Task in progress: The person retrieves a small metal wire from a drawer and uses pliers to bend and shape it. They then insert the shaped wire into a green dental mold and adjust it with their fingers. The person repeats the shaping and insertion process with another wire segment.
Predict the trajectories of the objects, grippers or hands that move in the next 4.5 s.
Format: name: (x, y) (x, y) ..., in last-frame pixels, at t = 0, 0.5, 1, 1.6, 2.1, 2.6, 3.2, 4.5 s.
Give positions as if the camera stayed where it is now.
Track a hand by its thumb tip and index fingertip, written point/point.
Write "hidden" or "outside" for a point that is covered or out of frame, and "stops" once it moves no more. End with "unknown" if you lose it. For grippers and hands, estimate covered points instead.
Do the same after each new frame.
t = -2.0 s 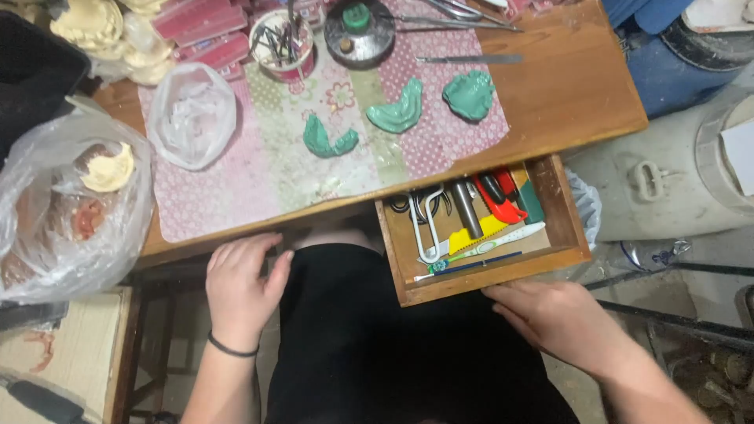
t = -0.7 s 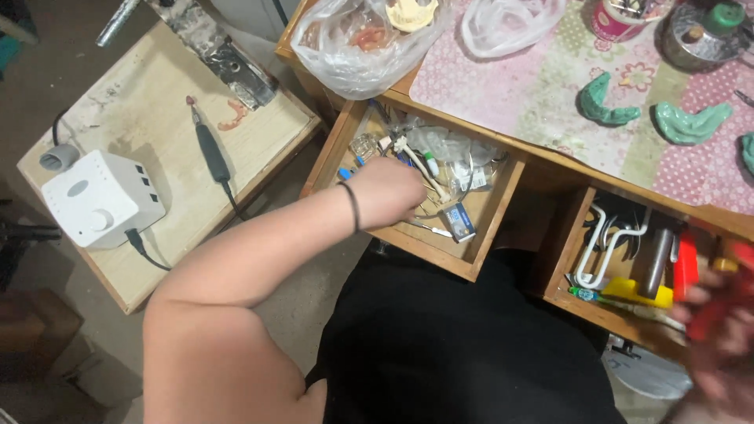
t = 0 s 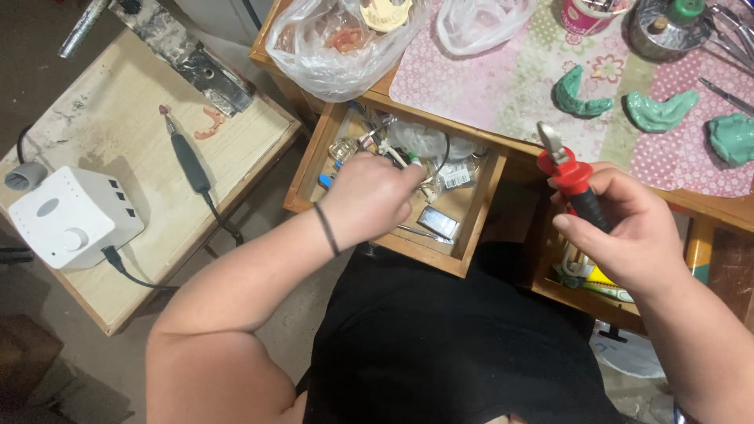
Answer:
red and black wire cutters: (569, 179) (515, 116) (536, 122) (546, 149) (440, 245) (516, 129) (508, 113) (471, 175)
coil of metal wire: (418, 151) (421, 138) (452, 128) (449, 158) (459, 152) (449, 175) (440, 198) (372, 145)
left hand: (403, 187)/(416, 185) (332, 116)/(365, 126) (380, 101)/(403, 119) (358, 107)/(383, 112) (415, 151)/(411, 121) (448, 172)/(456, 160) (404, 168)/(417, 174) (417, 187)/(449, 143)
right hand: (560, 221)/(576, 203) (495, 171)/(495, 143) (511, 138)/(519, 122) (508, 172)/(525, 165) (448, 243)/(467, 227) (487, 168)/(494, 154) (491, 155)/(488, 154) (502, 208)/(476, 203)

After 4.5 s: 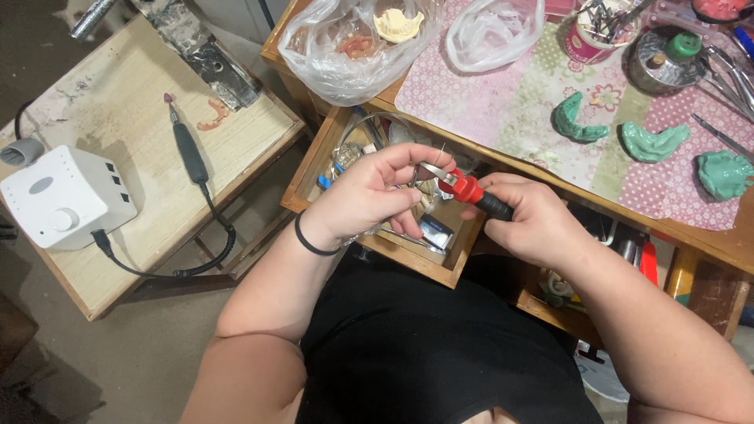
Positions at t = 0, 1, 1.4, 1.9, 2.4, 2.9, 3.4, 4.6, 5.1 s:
red and black wire cutters: (467, 191) (458, 211) (445, 214) (598, 269) (618, 274) (619, 265) (601, 271) (498, 230) (532, 193)
coil of metal wire: (371, 153) (397, 141) (386, 155) (418, 174) (418, 171) (393, 109) (454, 98) (443, 188) (438, 209)
short wire segment: hidden hidden (420, 195) hidden hidden hidden (532, 114) (523, 116) (523, 116)
left hand: (413, 198)/(447, 158) (433, 195)/(433, 208) (415, 197)/(415, 210) (417, 231)/(404, 230) (420, 231)/(409, 235) (452, 149)/(444, 154) (520, 118)/(507, 119) (428, 158)/(423, 165) (419, 179)/(433, 186)
right hand: (494, 225)/(469, 218) (471, 218)/(464, 190) (469, 221)/(460, 202) (614, 308)/(607, 265) (633, 318)/(636, 272) (627, 309)/(631, 260) (616, 313)/(617, 264) (483, 245)/(473, 223) (497, 224)/(496, 199)

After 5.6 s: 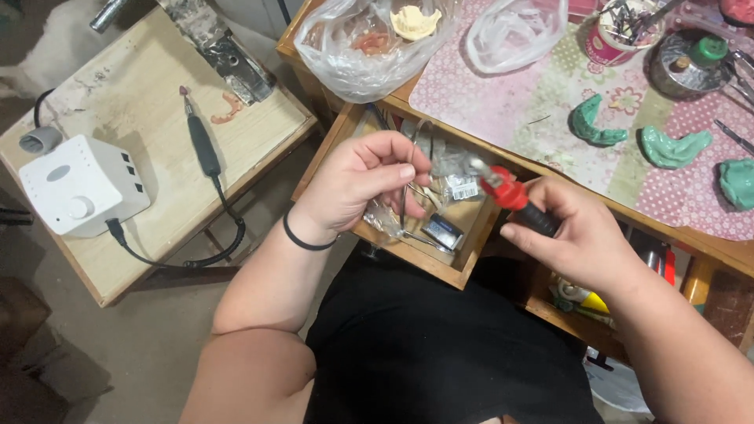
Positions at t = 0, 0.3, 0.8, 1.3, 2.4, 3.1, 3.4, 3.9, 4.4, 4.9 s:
red and black wire cutters: (507, 191) (488, 203) (485, 206) (484, 203) (480, 209) (480, 208) (481, 206) (483, 222) (472, 239) (549, 260)
coil of metal wire: (406, 177) (401, 184) (422, 185) (424, 184) (432, 171) (434, 174) (434, 174) (448, 160) (459, 175) (419, 180)
left hand: (417, 171)/(426, 169) (439, 190)/(456, 163) (449, 199)/(470, 174) (448, 196)/(466, 171) (445, 201)/(464, 175) (443, 202)/(462, 176) (444, 201)/(464, 174) (462, 222)/(467, 209) (459, 230)/(454, 236) (415, 237)/(399, 240)
right hand: (506, 233)/(539, 223) (510, 243)/(492, 233) (512, 240)/(490, 228) (510, 237)/(490, 227) (507, 245)/(503, 209) (504, 241)/(491, 234) (504, 238)/(490, 230) (504, 237)/(487, 206) (487, 237)/(485, 221) (583, 290)/(569, 244)

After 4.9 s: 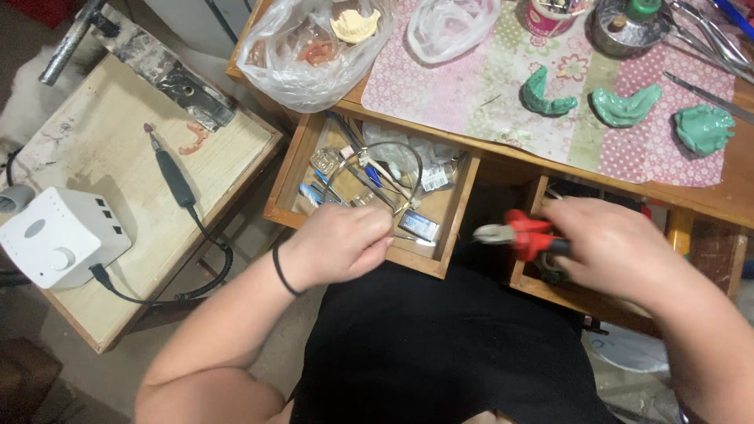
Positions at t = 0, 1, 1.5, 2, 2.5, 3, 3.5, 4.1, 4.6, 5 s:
wooden drawer with hand tools: (595, 253) (595, 253) (624, 234) (638, 210) stops
wooden drawer with small supplies: (370, 193) (390, 163) hidden hidden hidden hidden hidden hidden hidden hidden
red and black wire cutters: (527, 237) (640, 245) (687, 219) hidden hidden hidden hidden hidden hidden hidden
coil of metal wire: (383, 179) (403, 156) hidden hidden hidden hidden hidden hidden hidden hidden
steel bending pliers: (707, 32) (707, 32) (707, 32) (707, 32) (707, 32) (707, 32) (704, 24) (704, 17) outside outside
blue and white pen-shaped tool: (733, 24) (733, 24) (733, 24) (733, 24) (712, 22) (727, 19) hidden hidden outside outside
left hand: (387, 235)/(372, 241) (378, 174)/(369, 177) (385, 118)/(382, 127) (481, 105)/(479, 110) (516, 78)/(515, 90) (518, 82)/(517, 90) (517, 80)/(517, 84) (521, 84)/(521, 84) (524, 65)/(523, 72) (492, 58)/(495, 55)
right hand: (563, 261)/(542, 218) (637, 283)/(671, 247) (609, 268)/(688, 230) outside (738, 53)/(745, 38) outside (731, 36)/(745, 42) (715, 39)/(735, 46) outside (733, 79)/(723, 87)

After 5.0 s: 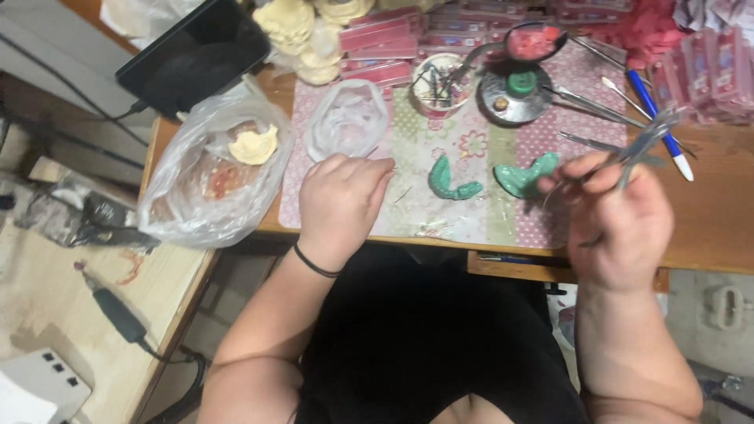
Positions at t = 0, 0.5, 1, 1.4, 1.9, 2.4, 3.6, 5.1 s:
short wire segment: (404, 194) (404, 194) (420, 200) (435, 206) (458, 215) (487, 199) (475, 210) (493, 199)
steel bending pliers: (630, 153) (567, 200) (568, 195) (561, 194) (500, 192) (534, 159) (495, 224) (524, 221)
left hand: (388, 171)/(390, 167) (395, 200)/(385, 207) (386, 191)/(389, 195) (394, 201)/(390, 195) (436, 229)/(438, 210) (439, 190)/(445, 178) (481, 219)/(471, 217) (413, 181)/(426, 106)
right hand: (599, 184)/(593, 188) (525, 239)/(526, 223) (529, 235)/(528, 219) (521, 234)/(522, 219) (467, 224)/(478, 205) (499, 196)/(497, 201) (491, 233)/(477, 229) (517, 230)/(494, 232)

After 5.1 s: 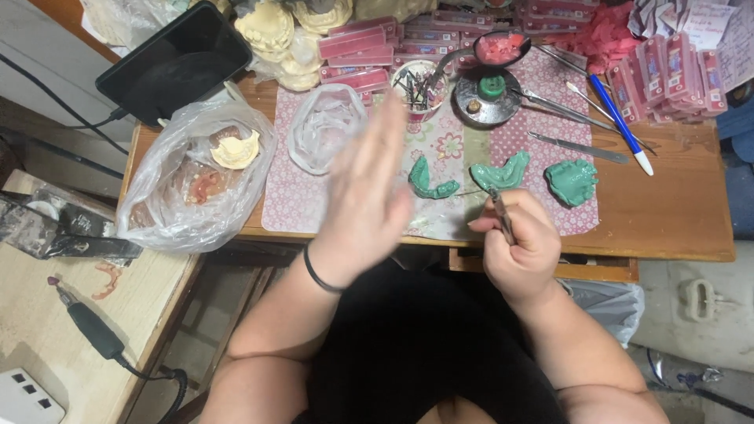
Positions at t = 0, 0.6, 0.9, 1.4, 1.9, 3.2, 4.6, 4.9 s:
short wire segment: (471, 193) (473, 214) (479, 222) (476, 223) (474, 218) (462, 216) hidden hidden
steel bending pliers: (502, 214) (489, 229) (486, 237) (486, 235) (482, 228) (480, 219) (499, 194) (499, 194)
left hand: (395, 176)/(403, 102) (471, 216)/(468, 212) (472, 226)/(468, 226) (472, 229)/(467, 224) (470, 223)/(467, 218) (458, 217)/(459, 212) (440, 190)/(431, 188) (439, 191)/(428, 190)
right hand: (496, 222)/(475, 225) (480, 227)/(466, 239) (467, 229)/(461, 242) (470, 224)/(464, 243) (469, 215)/(463, 229) (468, 217)/(478, 232) (472, 212)/(469, 209) (471, 213)/(468, 210)

